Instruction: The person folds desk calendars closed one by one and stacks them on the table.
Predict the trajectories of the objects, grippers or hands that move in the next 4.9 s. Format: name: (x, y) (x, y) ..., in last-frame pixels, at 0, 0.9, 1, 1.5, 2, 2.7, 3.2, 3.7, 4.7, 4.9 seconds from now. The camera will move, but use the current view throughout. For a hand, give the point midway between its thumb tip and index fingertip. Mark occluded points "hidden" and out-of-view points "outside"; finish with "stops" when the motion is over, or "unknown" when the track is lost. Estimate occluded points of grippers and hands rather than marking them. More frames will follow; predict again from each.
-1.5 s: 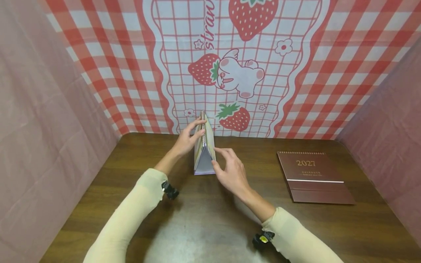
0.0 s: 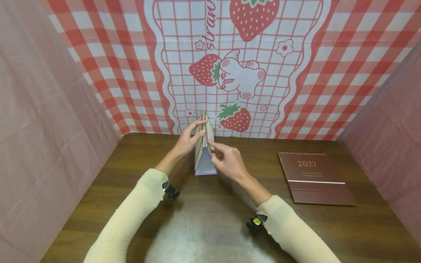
purple 2027 desk calendar: (205, 148) (205, 148) (205, 148) (205, 148) (205, 148) (206, 147) (207, 147) (209, 146) (210, 140) (210, 140)
right hand: (214, 148) (214, 148) (214, 148) (213, 147) (214, 148) (219, 149) (219, 153) (218, 157) (220, 149) (218, 148)

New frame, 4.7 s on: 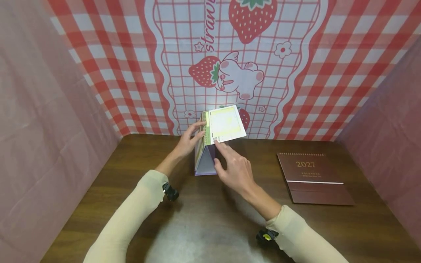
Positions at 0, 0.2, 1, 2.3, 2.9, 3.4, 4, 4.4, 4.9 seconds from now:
purple 2027 desk calendar: (209, 141) (209, 140) (206, 140) (199, 132) (199, 133) (197, 136) (198, 139) (199, 141) (201, 142)
left hand: (210, 127) (209, 127) (208, 124) (181, 103) (176, 108) (173, 118) (180, 134) (188, 141) (194, 142)
right hand: (219, 150) (218, 148) (212, 146) (203, 153) (203, 155) (203, 156) (202, 160) (202, 163) (203, 165)

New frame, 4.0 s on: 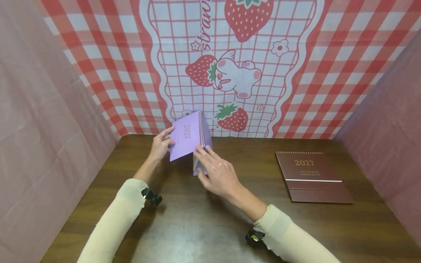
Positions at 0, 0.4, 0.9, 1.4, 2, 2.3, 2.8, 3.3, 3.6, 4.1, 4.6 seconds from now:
purple 2027 desk calendar: (195, 139) (197, 141) (199, 142) (201, 141) (201, 141) (202, 141) (201, 142) (201, 144) (203, 145) stops
left hand: (178, 134) (186, 141) (192, 142) (195, 142) (196, 127) (197, 125) (197, 125) (194, 127) (190, 129) (190, 132) (184, 124)
right hand: (200, 160) (200, 163) (201, 164) (200, 166) (202, 158) (201, 158) (203, 158) (211, 157) (216, 155) (223, 151) (223, 155)

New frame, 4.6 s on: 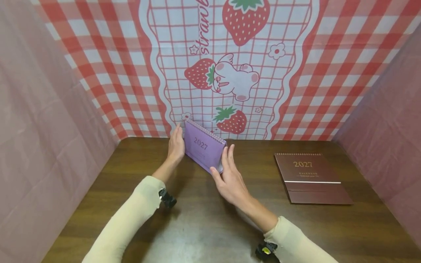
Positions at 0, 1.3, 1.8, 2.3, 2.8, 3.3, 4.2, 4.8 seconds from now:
purple 2027 desk calendar: (204, 148) (206, 148) (209, 149) (208, 149) (210, 149) (218, 149) (230, 150) (231, 150)
left hand: (183, 126) (186, 132) (186, 138) (181, 133) (186, 135) (194, 135) (206, 135) (206, 135)
right hand: (222, 156) (229, 147) (234, 142) (237, 136) (236, 138) (244, 137) (257, 138) (263, 133)

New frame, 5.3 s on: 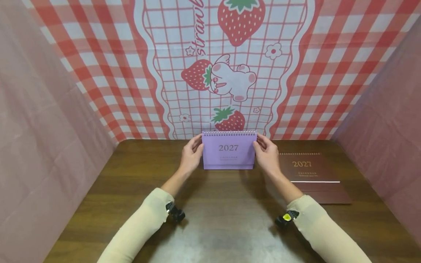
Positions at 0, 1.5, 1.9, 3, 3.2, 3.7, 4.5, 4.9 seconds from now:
purple 2027 desk calendar: (229, 150) (232, 160) (233, 164) (234, 168) (234, 167) (234, 164) (236, 167) (235, 170)
left hand: (207, 139) (209, 149) (210, 153) (210, 160) stops
right hand: (259, 136) (263, 146) (265, 150) (266, 158) (265, 156) stops

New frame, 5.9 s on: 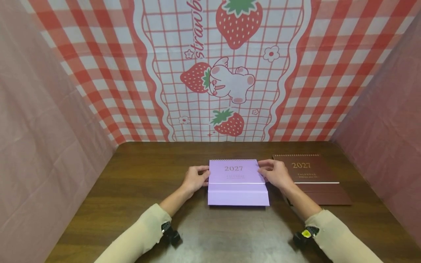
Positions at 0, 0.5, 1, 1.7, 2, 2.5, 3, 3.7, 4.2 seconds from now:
left hand: (214, 170) (214, 170) (219, 164) (231, 172) (231, 173) (231, 174) (233, 177) (232, 183) (232, 185)
right hand: (261, 167) (261, 166) (252, 162) (240, 169) (240, 172) (240, 172) (241, 176) (243, 182) (244, 184)

